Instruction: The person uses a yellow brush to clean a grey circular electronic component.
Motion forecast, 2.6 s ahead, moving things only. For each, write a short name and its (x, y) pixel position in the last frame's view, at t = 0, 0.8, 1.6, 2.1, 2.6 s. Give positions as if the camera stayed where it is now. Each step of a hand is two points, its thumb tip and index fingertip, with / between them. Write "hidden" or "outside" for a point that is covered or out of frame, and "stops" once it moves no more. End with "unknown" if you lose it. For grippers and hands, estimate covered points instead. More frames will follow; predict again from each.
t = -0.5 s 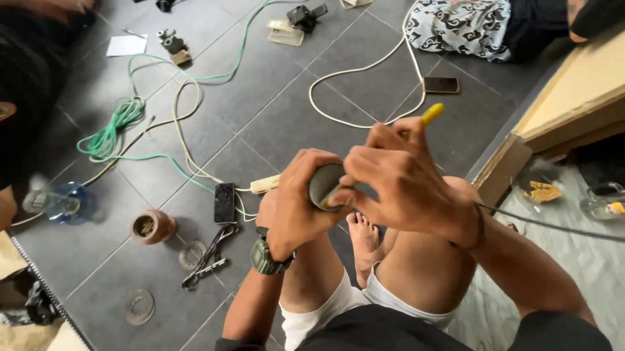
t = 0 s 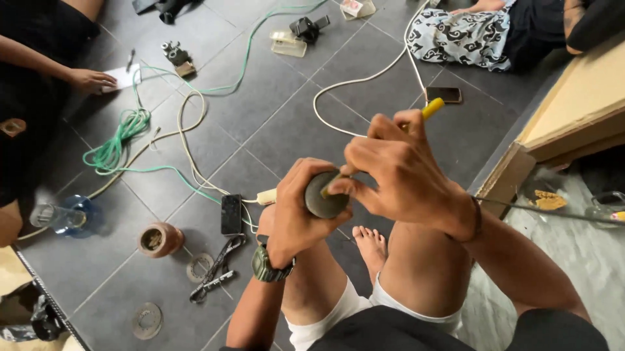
yellow-handled brush: (388, 144) (353, 138) (289, 150) (249, 184) (219, 195)
grey circular electronic component: (326, 194) (298, 173) (259, 202) (214, 235) (198, 256)
left hand: (346, 206)/(335, 174) (329, 180)/(312, 157) (288, 204)/(267, 182) (248, 230)/(224, 212) (234, 250)/(207, 231)
right hand: (325, 188)/(361, 176) (303, 185)/(329, 174) (244, 199)/(272, 183) (212, 239)/(237, 218) (182, 249)/(202, 237)

